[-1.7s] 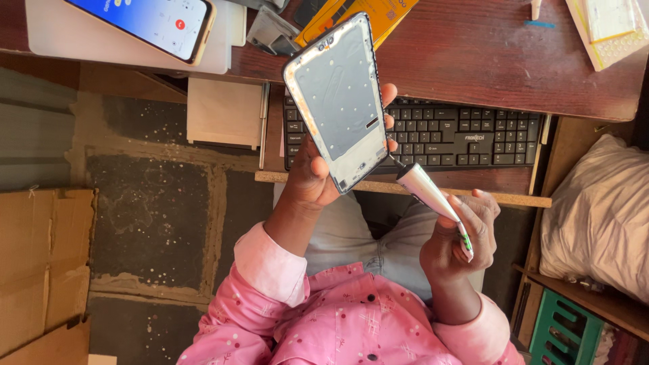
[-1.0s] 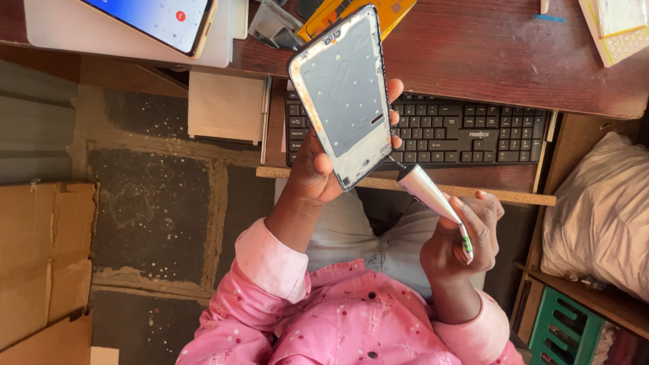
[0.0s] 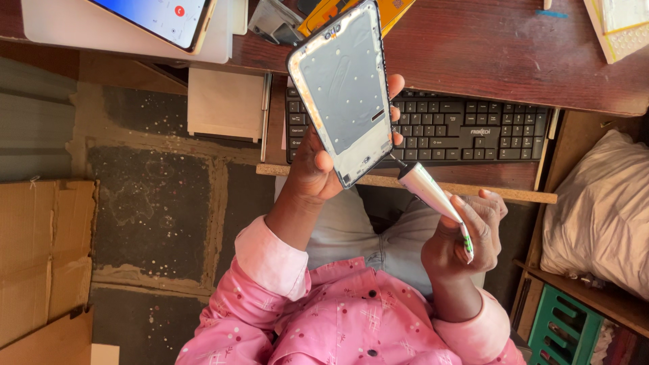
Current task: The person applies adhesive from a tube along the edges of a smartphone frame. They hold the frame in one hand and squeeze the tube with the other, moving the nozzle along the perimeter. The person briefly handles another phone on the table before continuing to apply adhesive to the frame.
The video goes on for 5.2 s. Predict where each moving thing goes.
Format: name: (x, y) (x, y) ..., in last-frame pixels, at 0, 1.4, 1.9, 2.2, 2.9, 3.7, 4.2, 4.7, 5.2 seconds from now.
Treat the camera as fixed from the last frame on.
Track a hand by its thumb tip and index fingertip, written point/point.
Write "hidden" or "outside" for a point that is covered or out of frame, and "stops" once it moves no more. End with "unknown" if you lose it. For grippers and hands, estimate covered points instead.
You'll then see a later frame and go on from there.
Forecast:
white adhesive tube: (435, 198) (432, 199) (431, 201) (431, 201) (431, 201) (425, 205) stops
right hand: (449, 208)/(457, 197) (444, 211)/(453, 199) (444, 212)/(452, 200) (445, 212)/(452, 200) (446, 212)/(453, 199) (441, 214)/(447, 204) stops

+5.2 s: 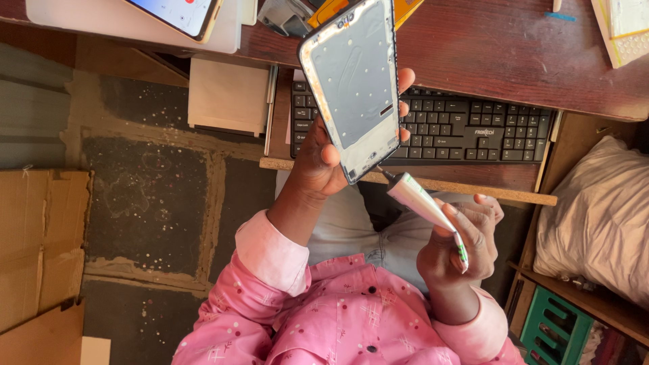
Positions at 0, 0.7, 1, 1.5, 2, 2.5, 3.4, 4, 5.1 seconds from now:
white adhesive tube: (426, 207) (427, 205) (417, 210) (418, 210) (418, 209) (415, 210) (407, 217) (408, 216) (403, 217)
right hand: (443, 215)/(449, 205) (446, 213)/(450, 205) (433, 217)/(441, 208) (435, 219)/(441, 207) (435, 217)/(441, 207) (433, 218)/(440, 207) (424, 221)/(431, 212) (423, 221)/(432, 211) (417, 221)/(426, 212)

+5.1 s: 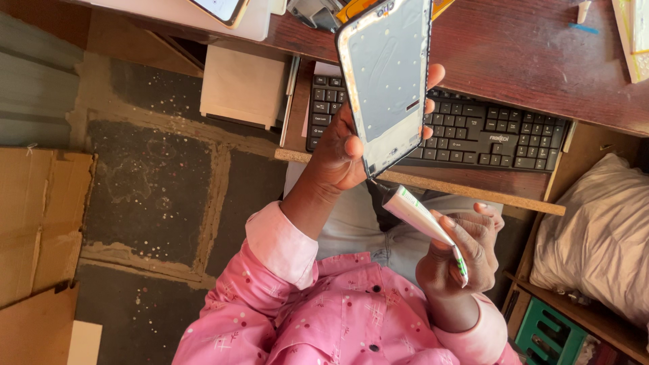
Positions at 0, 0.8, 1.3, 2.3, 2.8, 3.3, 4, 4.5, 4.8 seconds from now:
gray smartphone frame: (386, 81) (402, 94) (430, 143) (416, 173) (517, 157) (579, 177) (590, 154) (520, 86) (514, 75)
white adhesive tube: (422, 220) (500, 200) (500, 216) (493, 196) (598, 198) (643, 229) (642, 205) (564, 102) (556, 76)
gold smartphone with lit screen: (216, 5) (216, 5) (216, 5) (216, 5) outside outside (231, 355) (278, 343) (304, 331)
left hand: (351, 145)/(402, 77) (365, 154)/(420, 78) (395, 183)/(447, 109) (381, 207)/(434, 149) (183, 33)/outside outside (259, 307)/(243, 258) (287, 331)/(274, 336) (291, 345)/(277, 335)
right hand: (436, 224)/(446, 216) (497, 212)/(489, 182) (486, 208)/(492, 197) (468, 191)/(457, 174) (547, 188)/(560, 180) (598, 213)/(613, 211) (591, 203)/(610, 191) (551, 119)/(549, 97) (571, 100)/(538, 69)

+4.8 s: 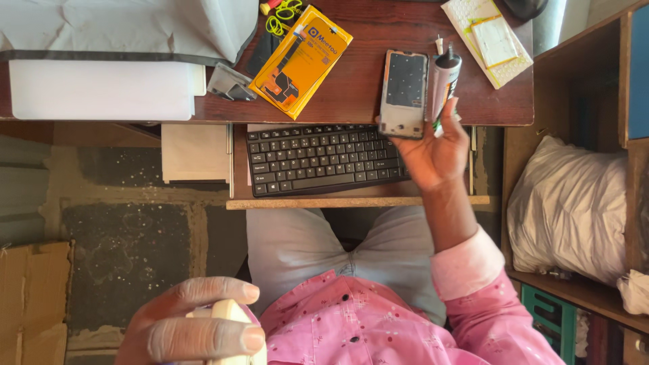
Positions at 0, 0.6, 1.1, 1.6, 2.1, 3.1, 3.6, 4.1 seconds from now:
white adhesive tube: (443, 86) (478, 112) (480, 151) (452, 136) (430, 128) (430, 127) stops
gold smartphone with lit screen: (229, 335) (243, 318) (272, 307) (287, 303) (318, 298) (345, 293) (319, 304) (316, 309)
left hand: (243, 358)/(227, 351) (256, 337)/(251, 340) (280, 351)/(277, 335) (281, 339)/(284, 340) (302, 331)/(305, 325) (306, 351)/(359, 285) (316, 357)/(342, 307) (311, 363)/(333, 316)
right hand: (460, 102)/(430, 83) (491, 129)/(472, 106) (495, 165)/(475, 157) (467, 133)/(462, 126) (438, 120)/(439, 114) (438, 120)/(439, 111) (435, 122)/(437, 114) (431, 122)/(433, 113)

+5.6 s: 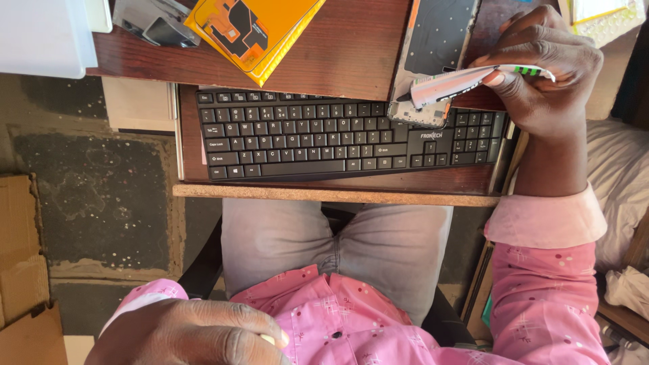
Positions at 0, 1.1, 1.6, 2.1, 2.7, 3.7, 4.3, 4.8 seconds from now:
white adhesive tube: (463, 81) (469, 74) (468, 71) (471, 66) (474, 61) (480, 52) (485, 45) (488, 39)
gold smartphone with lit screen: (266, 343) (264, 343) (262, 344) (261, 340) (258, 346) hidden outside hidden
left hand: outside outside outside outside outside outside outside/(279, 363) outside
right hand: (477, 78)/(485, 62) (483, 74)/(488, 56) (483, 69)/(489, 54) (489, 61)/(494, 49) (493, 55)/(499, 44) (493, 43)/(506, 30) (501, 37)/(513, 21) (506, 32)/(514, 22)

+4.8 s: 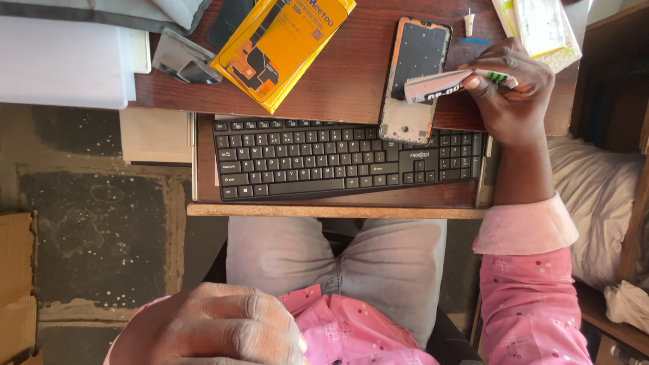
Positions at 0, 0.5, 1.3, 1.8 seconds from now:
gold smartphone with lit screen: hidden hidden (285, 361) (299, 354)
left hand: outside outside/(270, 363) outside/(321, 340) outside/(318, 320)
right hand: (460, 79)/(466, 71) (461, 74)/(468, 63) (468, 67)/(474, 61) (473, 66)/(480, 58)

